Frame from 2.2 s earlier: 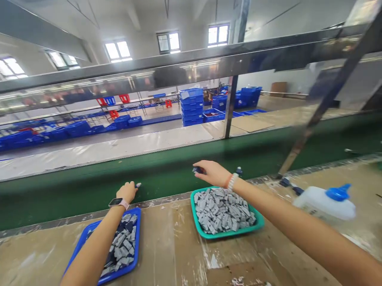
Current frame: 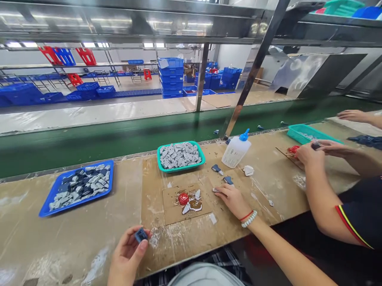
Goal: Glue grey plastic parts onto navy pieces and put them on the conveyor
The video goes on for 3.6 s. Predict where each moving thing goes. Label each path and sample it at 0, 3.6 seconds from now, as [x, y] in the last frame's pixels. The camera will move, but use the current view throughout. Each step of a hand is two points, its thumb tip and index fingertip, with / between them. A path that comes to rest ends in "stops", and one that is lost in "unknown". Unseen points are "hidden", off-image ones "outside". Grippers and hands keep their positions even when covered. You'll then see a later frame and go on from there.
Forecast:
left hand: [147, 239]/[143, 229] [178, 131]/[175, 128]

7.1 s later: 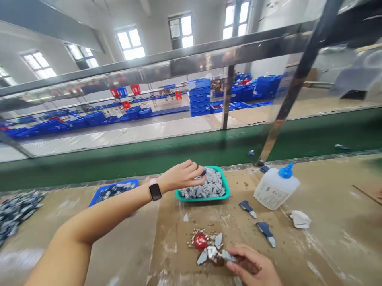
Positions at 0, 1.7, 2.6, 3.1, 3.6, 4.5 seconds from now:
navy piece with grey tip: [202, 172] [196, 261] hidden hidden hidden hidden
navy piece with grey tip: hidden hidden [215, 156] [215, 156] [211, 152] [146, 256]
small grey plastic part: hidden hidden hidden [237, 227] [251, 243] [219, 257]
left hand: [194, 176]/[204, 178] [213, 272]/[214, 265] unknown

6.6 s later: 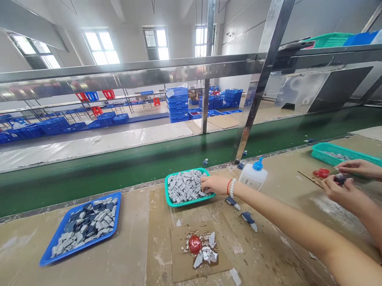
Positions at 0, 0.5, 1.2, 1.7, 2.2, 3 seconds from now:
navy piece with grey tip: [205, 162] [202, 158] [204, 168] outside outside [177, 283]
small grey plastic part: hidden hidden [233, 234] [225, 268] [213, 270] [210, 261]
right hand: [208, 180]/[212, 189] [212, 174]/[214, 180] [237, 228]/[228, 228] [234, 267]/[226, 263] [222, 278]/[215, 276] [217, 270]/[211, 274]

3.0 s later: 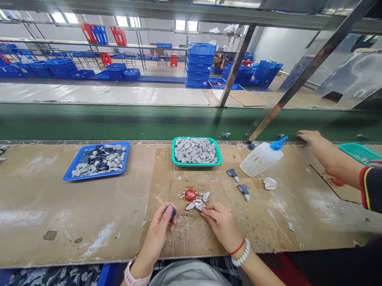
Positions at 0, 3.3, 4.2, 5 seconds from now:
navy piece with grey tip: hidden hidden [167, 217] [192, 207]
small grey plastic part: hidden [210, 201] [206, 208] [212, 202]
right hand: [205, 213]/[198, 215] [217, 205]/[210, 204] [213, 215]/[208, 215] [220, 207]/[213, 204]

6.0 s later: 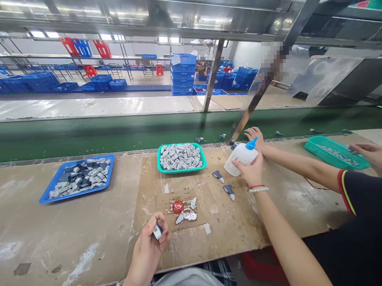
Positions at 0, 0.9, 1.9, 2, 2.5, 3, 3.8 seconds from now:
white glue bottle with blue nozzle: [240, 180] [233, 261] [236, 151] [236, 152] [233, 157] stops
navy piece with grey tip: [158, 230] [140, 237] [158, 232] [157, 231] [172, 219] [176, 234] [178, 228]
small grey plastic part: [157, 234] [140, 241] [160, 233] [160, 231] [183, 221] [181, 232] [194, 224]
left hand: [156, 217]/[164, 221] [137, 227]/[145, 232] [156, 218]/[165, 228] [155, 216]/[164, 226] [180, 215]/[185, 216] [187, 231]/[183, 235] [181, 234]/[187, 231]

